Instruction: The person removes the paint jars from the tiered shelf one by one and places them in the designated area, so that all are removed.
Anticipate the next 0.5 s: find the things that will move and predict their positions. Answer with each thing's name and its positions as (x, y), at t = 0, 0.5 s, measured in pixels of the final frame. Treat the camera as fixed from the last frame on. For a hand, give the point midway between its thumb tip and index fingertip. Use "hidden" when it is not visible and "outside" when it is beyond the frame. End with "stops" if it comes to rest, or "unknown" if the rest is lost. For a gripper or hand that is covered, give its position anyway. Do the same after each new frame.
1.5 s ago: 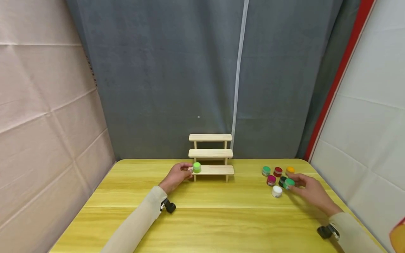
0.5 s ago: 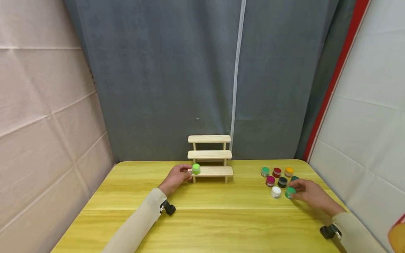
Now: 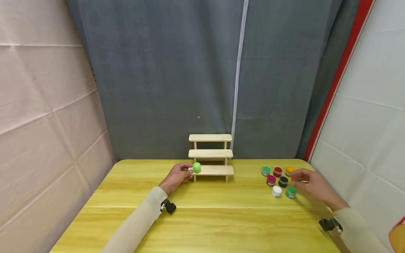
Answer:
right hand: (292, 181) (278, 171)

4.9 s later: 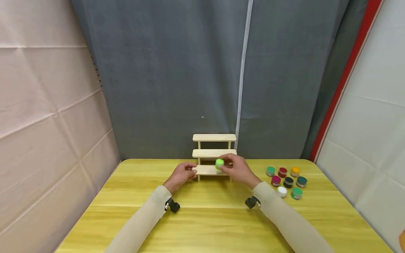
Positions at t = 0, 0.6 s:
lime green paint jar: (220, 164) (231, 164)
right hand: (219, 165) (230, 164)

